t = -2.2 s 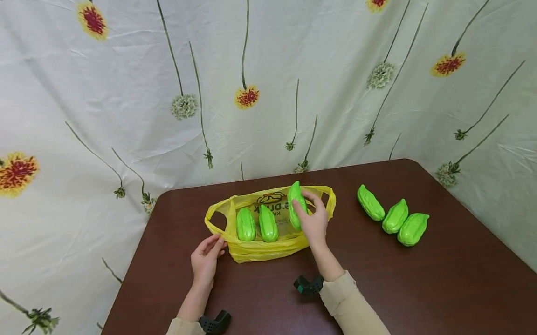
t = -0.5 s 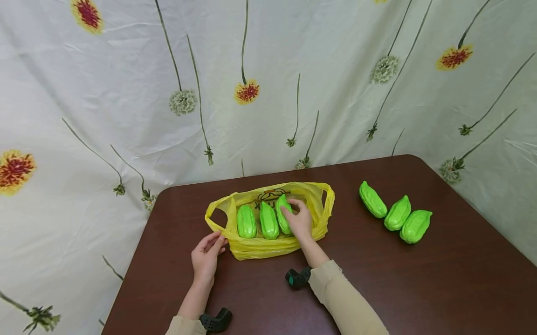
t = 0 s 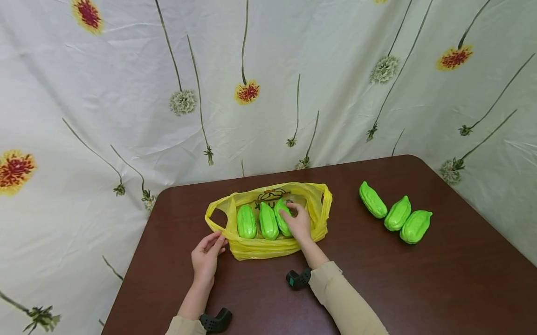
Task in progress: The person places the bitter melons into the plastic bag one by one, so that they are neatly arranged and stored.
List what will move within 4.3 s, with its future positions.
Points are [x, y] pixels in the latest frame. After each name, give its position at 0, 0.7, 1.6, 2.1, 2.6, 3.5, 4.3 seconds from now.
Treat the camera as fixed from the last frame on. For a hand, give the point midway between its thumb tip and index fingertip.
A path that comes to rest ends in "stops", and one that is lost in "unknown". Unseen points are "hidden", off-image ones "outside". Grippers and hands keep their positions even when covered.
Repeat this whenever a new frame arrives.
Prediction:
right hand: [273, 206] [283, 194] [328, 177] [355, 176] [379, 180] [411, 195] [422, 206]

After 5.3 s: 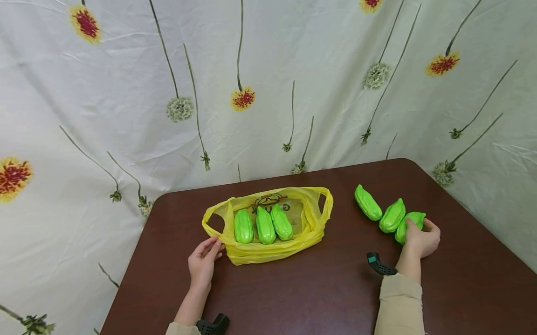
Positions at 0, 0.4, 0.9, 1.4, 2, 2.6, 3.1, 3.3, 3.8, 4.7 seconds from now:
green bitter melon: [409, 227] [412, 225] [410, 216] [393, 205] [367, 195] [341, 192] [317, 196] [309, 198] [301, 204] [295, 212]
right hand: [406, 217] [408, 216] [405, 207] [387, 195] [361, 184] [333, 182] [307, 188] [299, 191] [289, 196] [284, 204]

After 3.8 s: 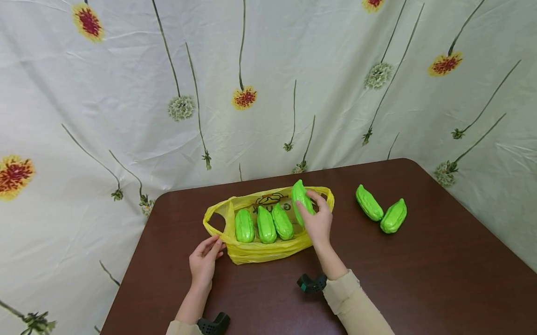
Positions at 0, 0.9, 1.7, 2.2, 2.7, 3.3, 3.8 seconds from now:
green bitter melon: [302, 204] [296, 211] [299, 213] [299, 217] stops
right hand: [291, 196] [285, 203] [288, 204] [289, 203] [295, 196] [313, 188] [328, 185]

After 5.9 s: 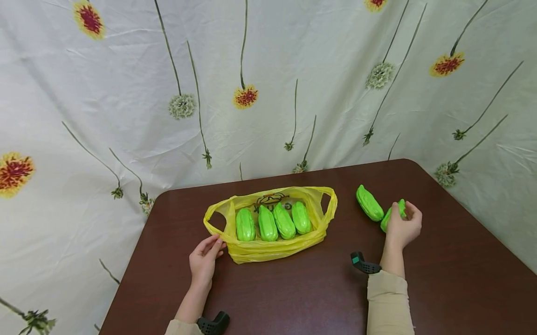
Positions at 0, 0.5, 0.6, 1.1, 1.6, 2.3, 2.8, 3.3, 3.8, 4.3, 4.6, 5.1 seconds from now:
green bitter melon: [393, 216] [394, 214] [395, 213] [394, 214] [391, 204] [374, 185] [344, 182] [305, 188] [277, 204] [260, 216] [258, 220] [257, 222]
right hand: [390, 202] [386, 207] [385, 209] [387, 212] [385, 201] [369, 184] [338, 181] [300, 188] [269, 201] [250, 214] [248, 217] [245, 217]

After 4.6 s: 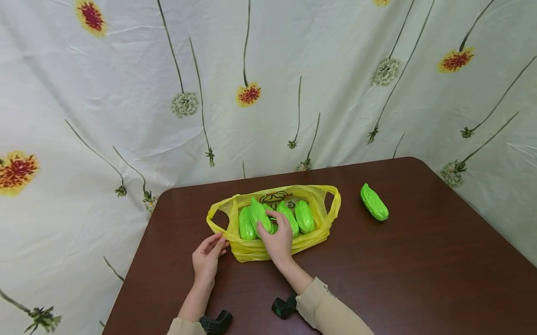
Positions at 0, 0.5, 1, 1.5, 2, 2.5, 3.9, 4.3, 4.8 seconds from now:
right hand: [251, 216] [248, 216] [262, 204] [285, 191] [318, 182] [349, 180] [374, 202] [371, 205] [368, 197]

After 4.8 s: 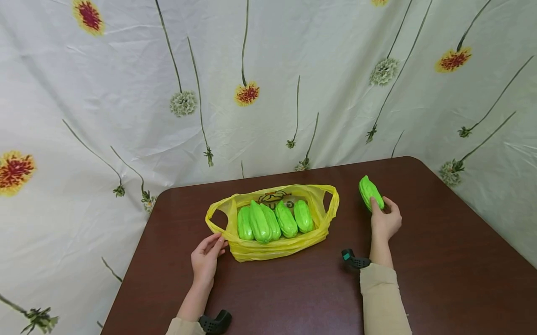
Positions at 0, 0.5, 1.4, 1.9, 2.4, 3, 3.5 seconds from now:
green bitter melon: [371, 195] [362, 181] [329, 174] [301, 185] [293, 197] [292, 205] hidden
right hand: [367, 197] [359, 185] [326, 181] [299, 191] [288, 201] [284, 208] unknown

